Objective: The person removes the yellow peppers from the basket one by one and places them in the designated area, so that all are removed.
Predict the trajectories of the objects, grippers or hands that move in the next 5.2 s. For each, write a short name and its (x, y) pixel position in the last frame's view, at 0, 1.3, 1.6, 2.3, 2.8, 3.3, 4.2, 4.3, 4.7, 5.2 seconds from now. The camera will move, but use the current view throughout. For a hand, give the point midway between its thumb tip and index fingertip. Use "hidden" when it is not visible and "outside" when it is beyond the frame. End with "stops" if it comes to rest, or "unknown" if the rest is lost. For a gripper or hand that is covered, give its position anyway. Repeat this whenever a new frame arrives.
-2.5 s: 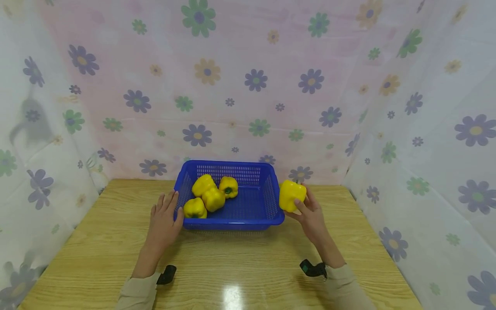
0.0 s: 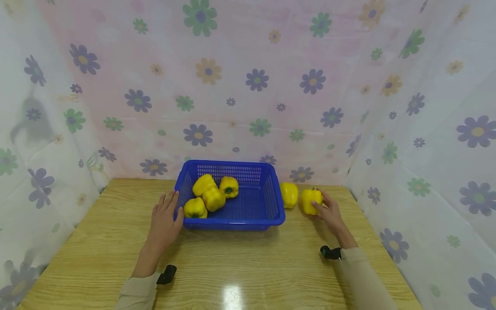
right hand: (320, 195) (315, 188) (315, 188) (316, 188) (316, 188) (315, 189) (319, 195) (318, 195) (317, 187) (308, 166)

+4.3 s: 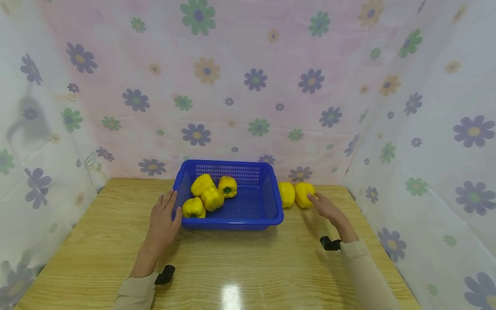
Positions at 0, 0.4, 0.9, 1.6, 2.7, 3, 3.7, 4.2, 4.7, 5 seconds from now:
yellow bell pepper: (228, 187) (228, 187) (228, 187) (228, 187) (228, 187) (228, 187) (232, 190) (237, 193) (245, 196) (245, 198)
right hand: (317, 195) (315, 187) (306, 165) (267, 157) (236, 183) (236, 185) (235, 191) (243, 188) (249, 189) (247, 191)

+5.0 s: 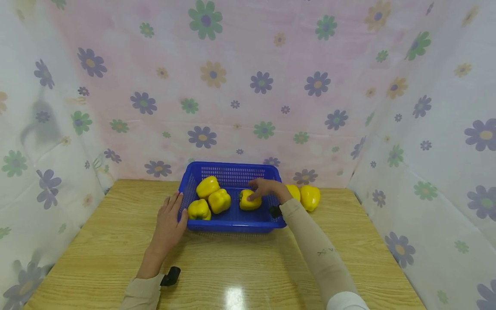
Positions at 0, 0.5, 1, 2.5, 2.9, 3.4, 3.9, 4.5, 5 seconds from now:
yellow bell pepper: (250, 200) (251, 202) (251, 200) (250, 194) (250, 191) (251, 189) (249, 189) (254, 185) (255, 188)
right hand: (252, 193) (248, 196) (250, 196) (251, 188) (253, 183) (254, 181) (254, 180) (261, 177) (262, 180)

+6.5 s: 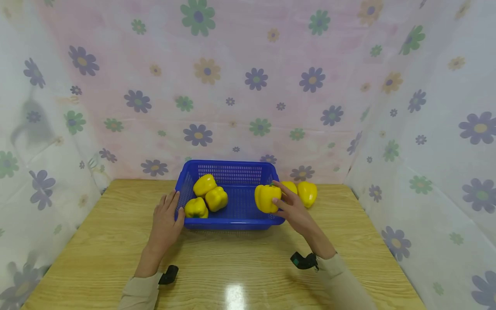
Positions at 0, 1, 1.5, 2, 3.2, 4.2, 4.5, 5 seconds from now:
yellow bell pepper: (267, 198) (295, 210) (310, 217) (321, 216) (328, 199) (323, 194) stops
right hand: (277, 190) (308, 203) (322, 211) (333, 211) (338, 193) (333, 187) stops

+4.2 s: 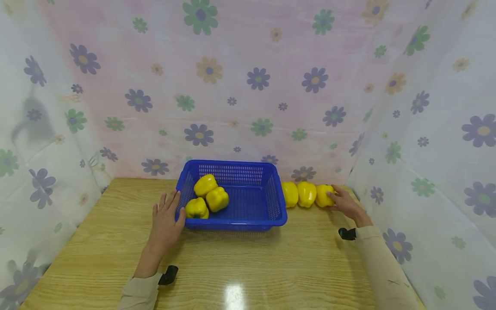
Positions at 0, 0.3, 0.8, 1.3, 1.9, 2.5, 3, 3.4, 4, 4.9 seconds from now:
right hand: (334, 188) (334, 188) (333, 188) (335, 188) (340, 187) (307, 189) (263, 192) (238, 186) (222, 192) (227, 205)

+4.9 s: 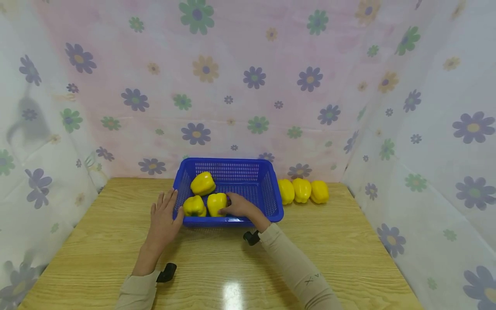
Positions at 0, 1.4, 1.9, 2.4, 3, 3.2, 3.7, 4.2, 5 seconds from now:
yellow bell pepper: (218, 204) (217, 207) (217, 207) (218, 207) (219, 204) (219, 200) (222, 192) (227, 195) (236, 214)
right hand: (225, 204) (220, 206) (219, 207) (218, 206) (220, 200) (220, 196) (227, 188) (234, 191) (245, 209)

